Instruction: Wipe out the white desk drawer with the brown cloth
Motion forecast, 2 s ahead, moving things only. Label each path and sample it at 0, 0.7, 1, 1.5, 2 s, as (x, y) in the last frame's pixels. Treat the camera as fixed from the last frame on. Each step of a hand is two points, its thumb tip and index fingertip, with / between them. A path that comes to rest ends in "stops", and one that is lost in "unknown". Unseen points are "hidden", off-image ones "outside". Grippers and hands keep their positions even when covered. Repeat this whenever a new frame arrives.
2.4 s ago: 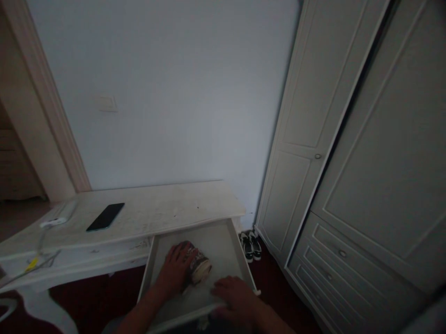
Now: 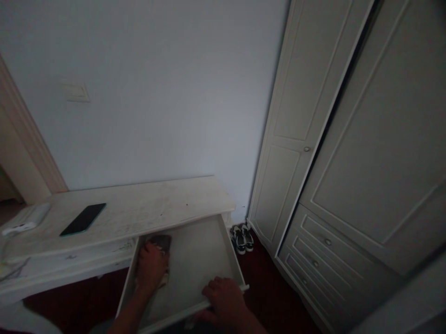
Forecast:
brown patterned cloth: (157, 254) (183, 244) (200, 244) (208, 267) (176, 255)
left hand: (164, 249)/(151, 244) (187, 243)/(184, 230) (203, 250)/(204, 229) (210, 283)/(219, 256) (172, 265)/(176, 245)
right hand: (192, 321)/(206, 299) (192, 328)/(207, 304) (194, 332)/(208, 304) (195, 326)/(209, 306) (194, 322)/(208, 307)

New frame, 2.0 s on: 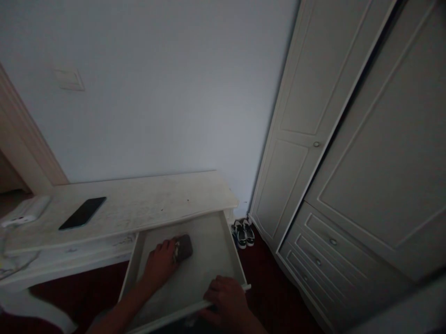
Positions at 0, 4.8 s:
brown patterned cloth: (177, 250) (170, 241)
left hand: (172, 260)/(176, 240) (172, 243)/(168, 235)

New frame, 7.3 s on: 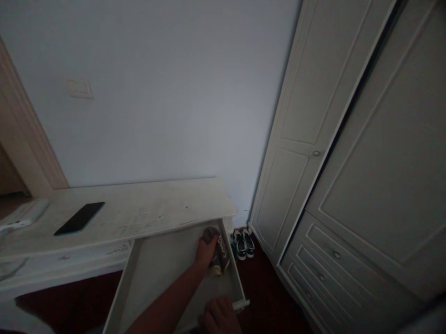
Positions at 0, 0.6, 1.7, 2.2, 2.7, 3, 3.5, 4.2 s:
brown patterned cloth: (217, 276) (215, 264) (160, 312) (157, 258) (176, 245) (203, 244) (214, 257) (189, 293)
right hand: (205, 310)/(203, 318) (206, 311)/(204, 320) (200, 317)/(201, 320) (202, 318)/(202, 321) (201, 321)/(202, 321) (202, 321)/(202, 321) (204, 322)/(202, 324) (203, 318)/(193, 274)

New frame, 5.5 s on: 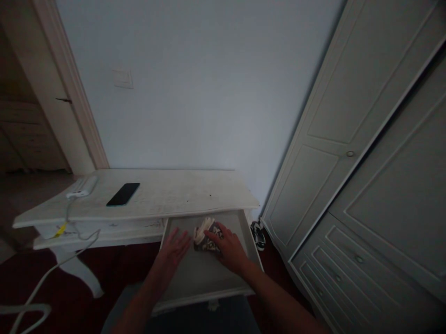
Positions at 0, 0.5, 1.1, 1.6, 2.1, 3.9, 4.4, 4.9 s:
brown patterned cloth: (207, 237) (218, 233) (209, 222) (177, 227) (175, 265) (211, 227) (183, 270) (217, 229)
left hand: (180, 243)/(180, 227) (162, 252)/(158, 239) (163, 272)/(161, 248) (160, 269)/(160, 250) (163, 264)/(160, 251) unknown
right hand: (218, 258)/(205, 234) (223, 243)/(219, 225) (205, 223)/(217, 213) (174, 231)/(180, 216) (179, 279)/(167, 263) (214, 236)/(214, 221) (190, 279)/(181, 261) (219, 237)/(219, 222)

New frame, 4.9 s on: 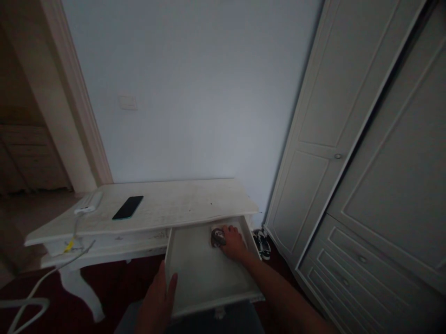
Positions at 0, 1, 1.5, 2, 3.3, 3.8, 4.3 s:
brown patterned cloth: (220, 238) (184, 279) (179, 244) (182, 270) (180, 245) (208, 286) (183, 308)
left hand: (172, 276)/(163, 263) (170, 276)/(164, 263) (164, 279)/(167, 261) (165, 276)/(164, 265) (162, 279)/(163, 266) (165, 276)/(166, 262) unknown
right hand: (222, 245)/(221, 230) (185, 290)/(176, 277) (178, 253)/(177, 237) (182, 281)/(172, 271) (178, 258)/(174, 244) (217, 298)/(203, 287) (194, 328)/(182, 294)

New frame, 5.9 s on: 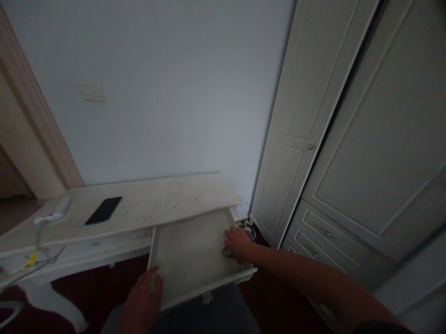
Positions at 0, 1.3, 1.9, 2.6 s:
brown patterned cloth: (235, 249) (167, 287) (221, 257) (169, 269)
right hand: (229, 250)/(228, 245) (165, 301)/(153, 286) (221, 250)/(215, 248) (164, 281)/(163, 259)

